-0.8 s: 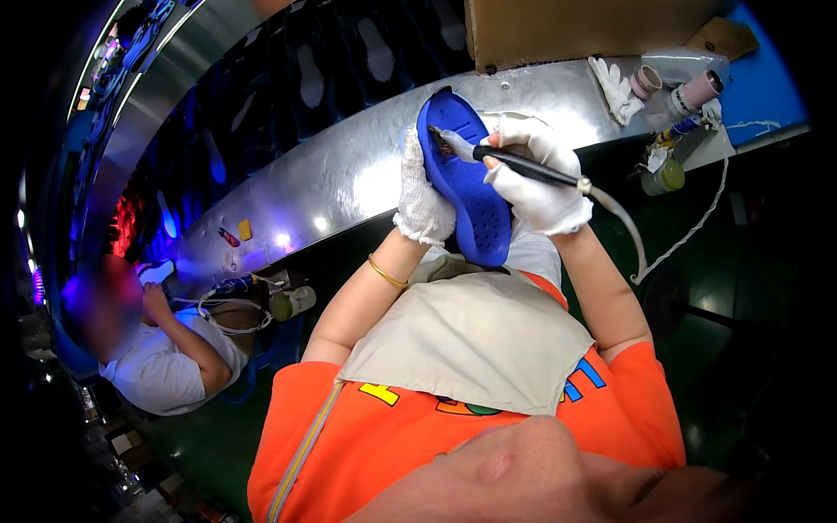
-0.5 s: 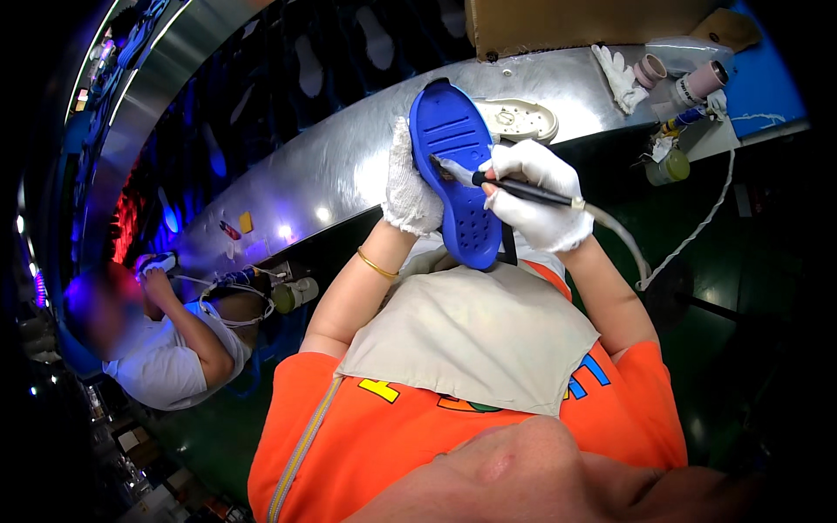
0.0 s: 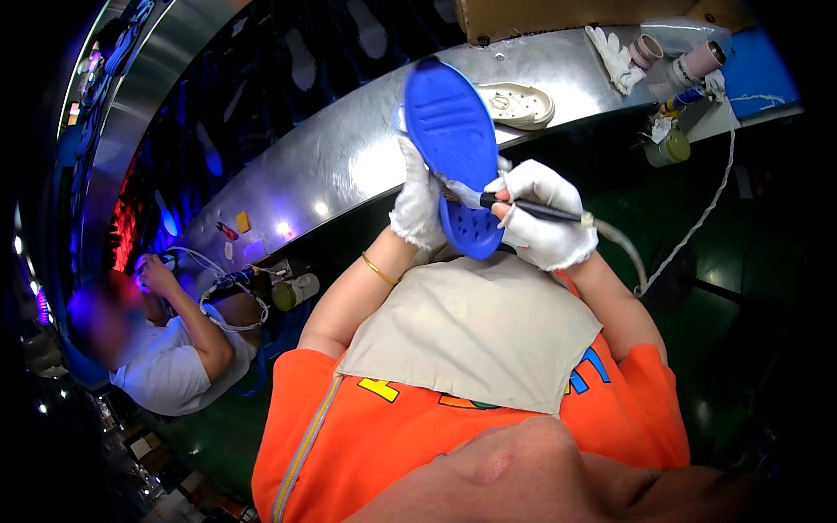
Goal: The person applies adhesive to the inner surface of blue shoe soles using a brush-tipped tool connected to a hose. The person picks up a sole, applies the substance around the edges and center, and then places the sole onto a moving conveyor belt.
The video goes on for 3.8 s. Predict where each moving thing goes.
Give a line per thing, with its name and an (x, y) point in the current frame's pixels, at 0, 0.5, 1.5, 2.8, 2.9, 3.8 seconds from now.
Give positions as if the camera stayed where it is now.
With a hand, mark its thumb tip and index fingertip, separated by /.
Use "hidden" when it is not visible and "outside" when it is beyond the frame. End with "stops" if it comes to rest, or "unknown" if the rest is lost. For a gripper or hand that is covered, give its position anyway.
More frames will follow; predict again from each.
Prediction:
blue shoe sole: (454, 157) (388, 95) (442, 98) (456, 142) (463, 143) (426, 105)
black glue brush with hose: (513, 205) (504, 166) (496, 159) (534, 118) (534, 108) (498, 159)
left hand: (390, 137)/(487, 140) (306, 119)/(429, 64) (429, 49)/(463, 83) (410, 107)/(472, 96) (417, 108)/(475, 98) (361, 86)/(433, 68)
right hand: (501, 211)/(506, 201) (484, 177)/(489, 165) (487, 180)/(485, 170) (518, 120)/(524, 99) (517, 112)/(523, 92) (477, 171)/(475, 157)

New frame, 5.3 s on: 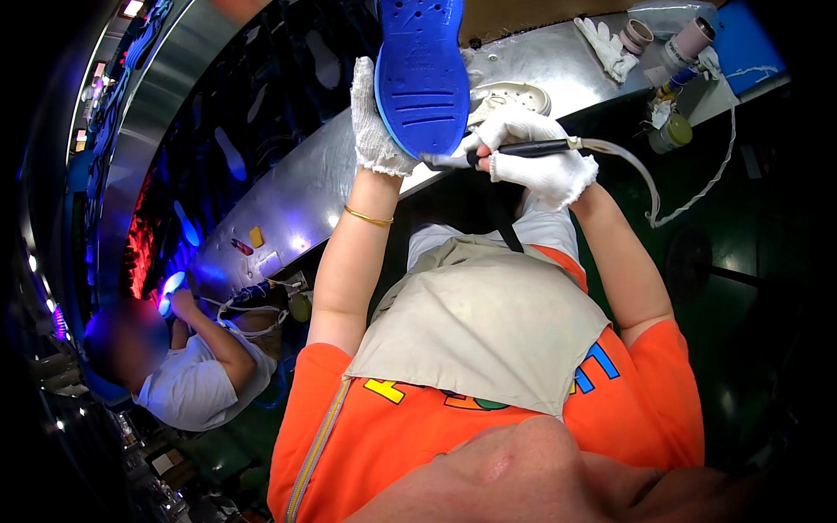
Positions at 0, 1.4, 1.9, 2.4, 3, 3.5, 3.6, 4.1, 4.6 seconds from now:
blue shoe sole: (421, 65) (463, 70) (445, 81) (459, 88) (418, 27) hidden hidden hidden hidden
black glue brush with hose: (500, 153) (526, 118) (490, 148) (527, 74) (574, 100) (577, 77) (566, 79) (549, 93) (506, 95)
blue shoe sole: hidden hidden hidden hidden hidden hidden hidden outside (404, 127)
left hand: (355, 64)/(428, 44) (410, 51)/(471, 55) (401, 85)/(448, 73) (413, 81)/(453, 69) (369, 6)/(424, 2) unknown
right hand: (488, 168)/(489, 157) (510, 134)/(507, 119) (475, 149)/(473, 135) (506, 75)/(501, 72) (553, 101)/(551, 90) (565, 87)/(563, 76) (560, 92)/(561, 79) (540, 101)/(544, 86) (489, 103)/(493, 77)

